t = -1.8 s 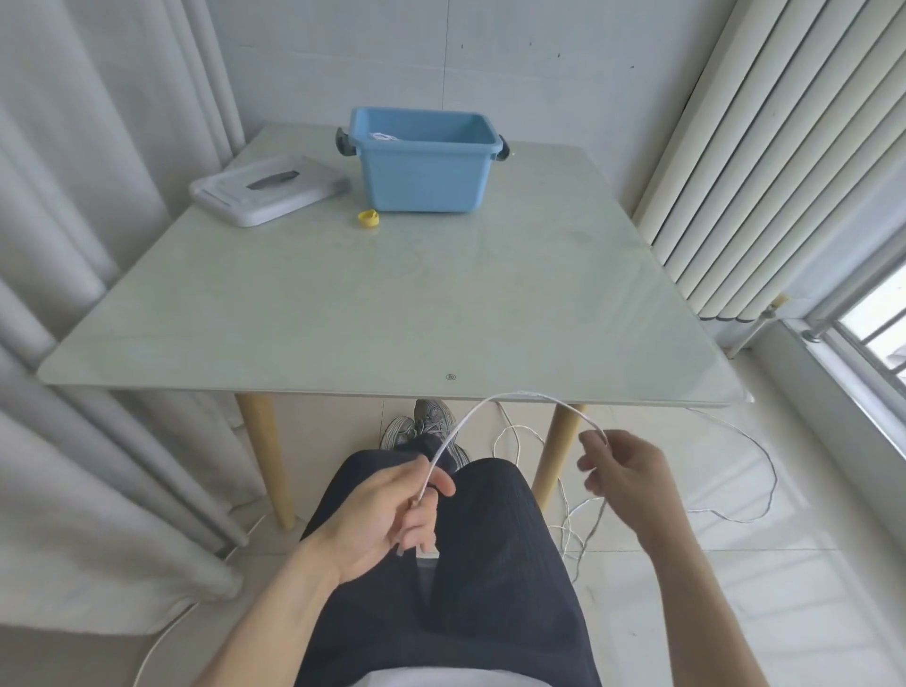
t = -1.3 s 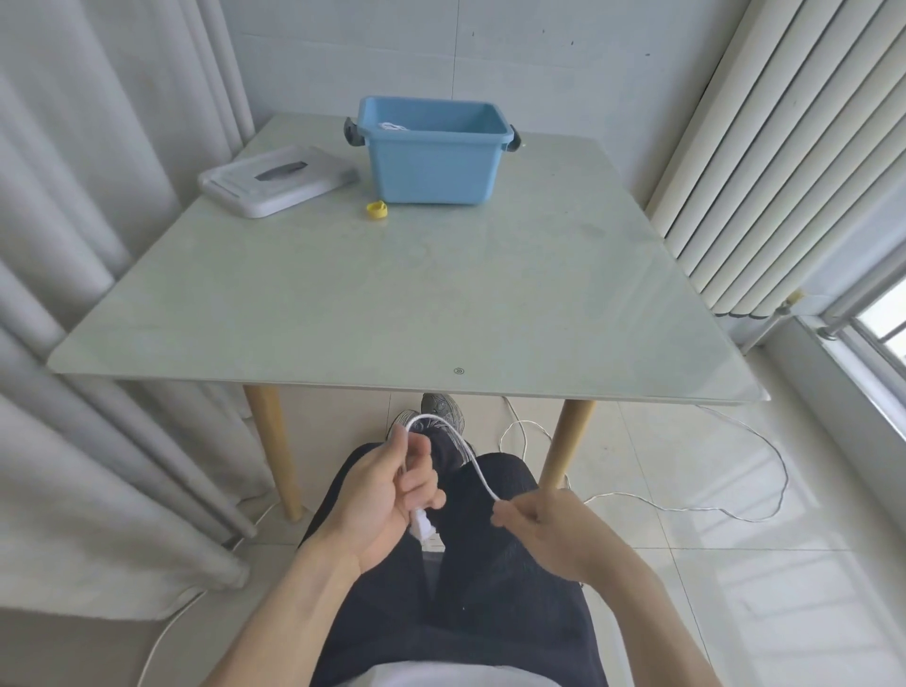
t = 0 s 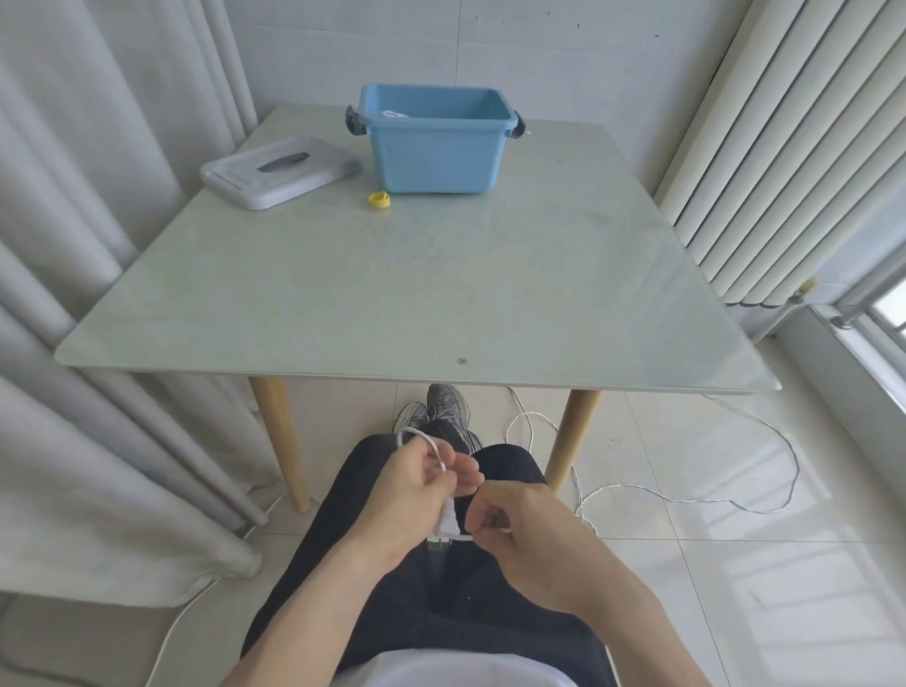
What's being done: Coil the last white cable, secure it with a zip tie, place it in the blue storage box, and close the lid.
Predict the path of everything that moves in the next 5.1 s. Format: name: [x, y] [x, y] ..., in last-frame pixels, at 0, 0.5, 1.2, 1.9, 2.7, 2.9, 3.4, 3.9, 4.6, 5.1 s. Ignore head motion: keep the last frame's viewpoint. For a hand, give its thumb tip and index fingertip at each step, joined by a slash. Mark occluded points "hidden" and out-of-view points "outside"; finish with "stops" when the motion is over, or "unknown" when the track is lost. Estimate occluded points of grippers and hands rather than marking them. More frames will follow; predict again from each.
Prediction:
white power cable: [442, 475] [451, 521] [471, 514] [395, 460] [426, 491] [452, 508] [459, 492] [431, 475] [380, 475] [451, 487]
left hand: [443, 477]/[456, 466] [474, 460]/[452, 517] [465, 467]/[493, 478] [353, 442]/[350, 444] [428, 467]/[451, 474] [457, 485]/[481, 509] [450, 451]/[456, 484] [389, 427]/[387, 465] [350, 437]/[353, 434] [437, 433]/[404, 474]
right hand: [485, 524]/[470, 530] [468, 484]/[452, 503] [491, 449]/[480, 496] [520, 506]/[529, 517] [462, 498]/[468, 518] [474, 470]/[476, 462] [480, 440]/[475, 489] [471, 459]/[458, 476] [432, 546]/[419, 554] [461, 428]/[461, 443]

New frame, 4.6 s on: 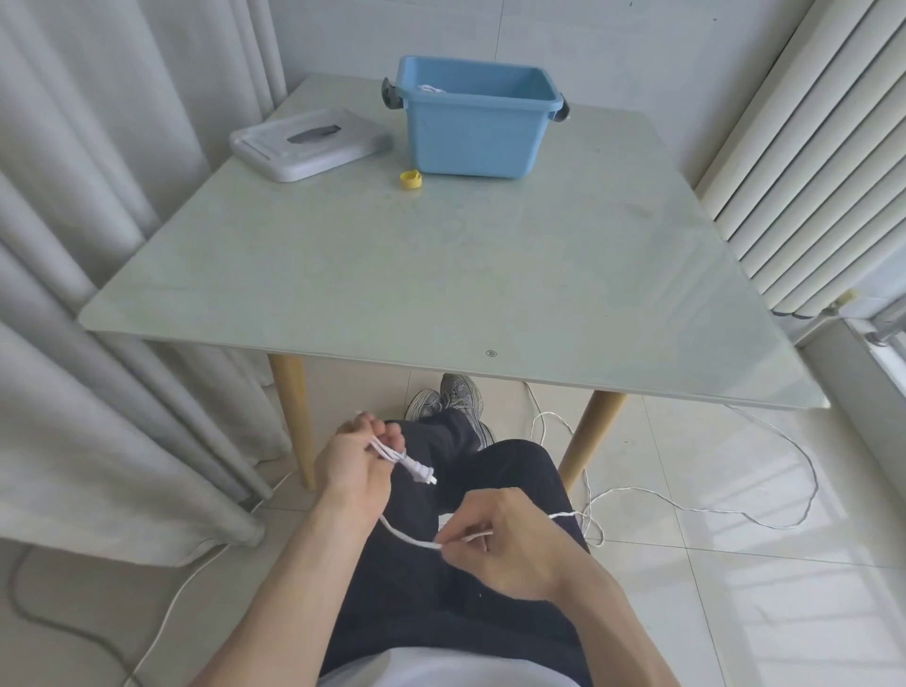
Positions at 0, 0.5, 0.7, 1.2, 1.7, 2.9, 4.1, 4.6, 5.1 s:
white power cable: [399, 465] [475, 484] [461, 469] [494, 434] [453, 458] [376, 445] [429, 464] [477, 492] [476, 478]
left hand: [369, 422]/[374, 420] [463, 427]/[426, 466] [433, 413]/[415, 451] [478, 395]/[480, 435] [430, 409]/[398, 440] [321, 411]/[330, 411] [440, 454]/[448, 445] [471, 447]/[467, 470] [460, 425]/[451, 462]
right hand: [450, 542]/[436, 549] [487, 423]/[486, 438] [473, 420]/[461, 455] [510, 368]/[509, 401] [543, 364]/[590, 395] [519, 507]/[529, 527] [495, 448]/[495, 475] [500, 433]/[486, 453] [497, 420]/[489, 479]

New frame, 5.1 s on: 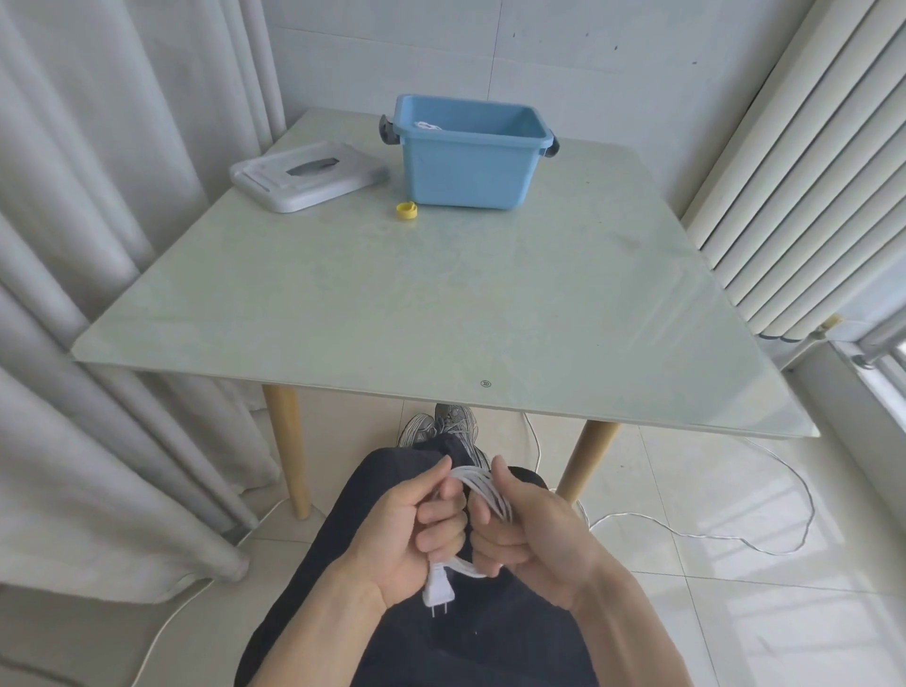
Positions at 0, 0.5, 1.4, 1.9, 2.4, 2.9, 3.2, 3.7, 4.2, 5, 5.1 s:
white power cable: [471, 513] [476, 508] [455, 499] [412, 459] [404, 481] [473, 538] [474, 530] [447, 506] [387, 472] [403, 498] [426, 515]
left hand: [455, 458]/[446, 497] [464, 465]/[470, 498] [420, 457]/[400, 486] [366, 425]/[374, 446] [384, 441]/[396, 446] [470, 481]/[477, 530] [460, 481]/[445, 515] [415, 462]/[400, 488] [328, 453]/[332, 479] [406, 460]/[421, 482] [440, 481]/[440, 521]
right hand: [492, 452]/[484, 515] [503, 459]/[493, 495] [483, 464]/[467, 502] [539, 491]/[559, 529] [482, 554]/[500, 580] [505, 478]/[496, 511] [491, 483]/[478, 517] [487, 484]/[481, 494] [543, 473]/[540, 481] [454, 562]/[462, 585] [465, 516]/[469, 547]

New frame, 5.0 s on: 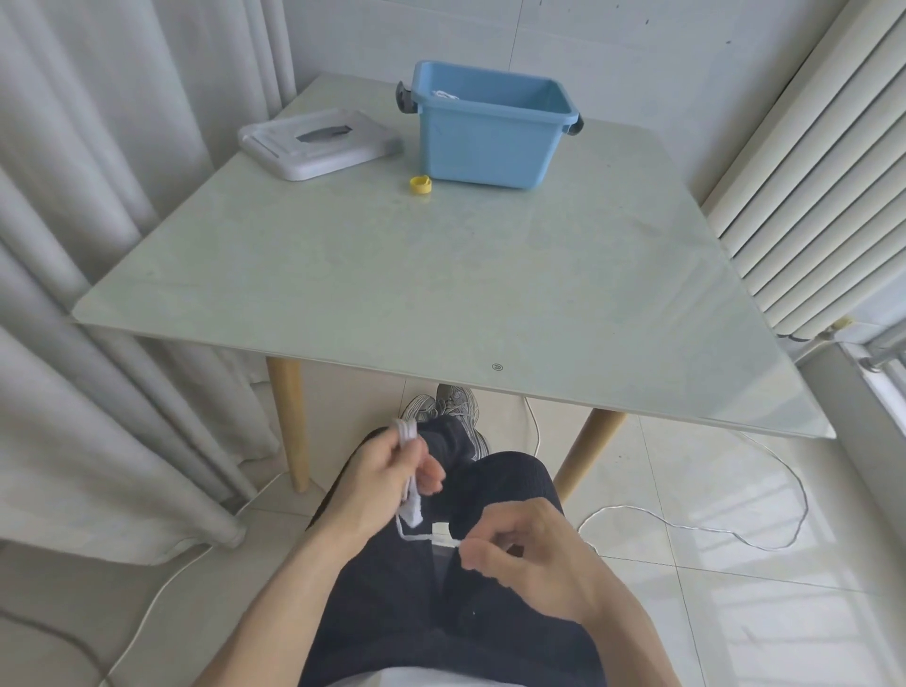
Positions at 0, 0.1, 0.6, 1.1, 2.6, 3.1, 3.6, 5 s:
white power cable: [409, 479] [433, 497] [460, 513] [464, 514] [447, 523] [412, 464] [382, 464] [450, 471]
left hand: [413, 440]/[427, 463] [447, 463]/[445, 503] [457, 451]/[419, 487] [442, 445]/[413, 479] [463, 507]/[470, 530] [382, 418]/[362, 445] [345, 416]/[351, 418] [455, 440]/[446, 475]
right hand: [459, 545]/[467, 568] [473, 500]/[477, 531] [484, 478]/[466, 484] [487, 465]/[472, 511] [487, 499]/[486, 489] [517, 490]/[517, 509] [488, 556]/[471, 559] [566, 475]/[548, 499]

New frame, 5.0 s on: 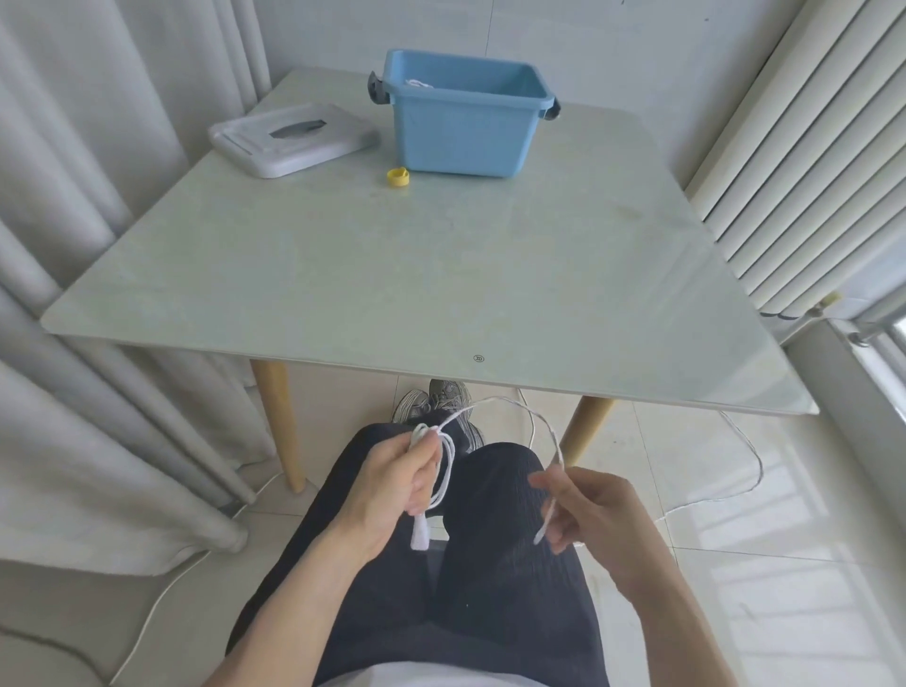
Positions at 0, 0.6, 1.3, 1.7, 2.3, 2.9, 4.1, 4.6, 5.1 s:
white power cable: [435, 465] [460, 507] [399, 428] [373, 440] [429, 500] [450, 506] [352, 438] [396, 480] [473, 537]
left hand: [438, 434]/[430, 469] [457, 446]/[410, 483] [345, 394]/[344, 423] [334, 388]/[344, 393] [443, 445]/[452, 523] [440, 435]/[417, 491] [303, 407]/[313, 424] [402, 440]/[415, 448] [472, 468]/[441, 514]
right hand: [550, 463]/[534, 488] [479, 479]/[476, 461] [490, 469]/[480, 476] [465, 523]/[465, 534] [455, 486]/[455, 511] [464, 451]/[445, 497] [510, 493]/[513, 511] [460, 513]/[458, 525] [481, 455]/[486, 477]

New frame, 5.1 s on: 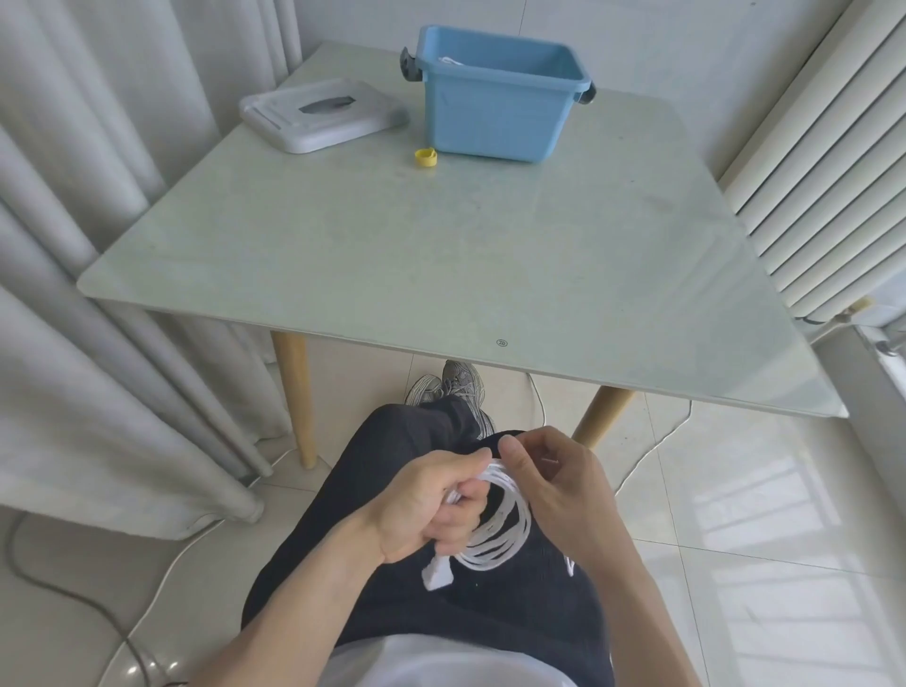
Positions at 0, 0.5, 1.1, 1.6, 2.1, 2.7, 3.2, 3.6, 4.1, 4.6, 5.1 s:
white power cable: [490, 517] [426, 435] [397, 438] [461, 474] [403, 400] [435, 522] [433, 437] [397, 408] [413, 399] [451, 502] [457, 517]
left hand: [492, 449]/[460, 493] [370, 390]/[375, 424] [376, 378]/[394, 396] [490, 451]/[465, 488] [409, 378]/[396, 418] [465, 480]/[429, 515] [397, 374]/[386, 414] [359, 366]/[365, 380] [435, 388]/[429, 415] [473, 493]/[463, 509] [475, 472]/[469, 517]
right hand: [502, 437]/[505, 460] [508, 469]/[515, 500] [472, 497]/[479, 554] [493, 461]/[499, 466] [527, 464]/[534, 484] [561, 422]/[553, 461] [508, 456]/[508, 482] [485, 483]/[497, 489] [444, 498]/[447, 522] [469, 502]/[494, 504] [470, 469]/[488, 482]

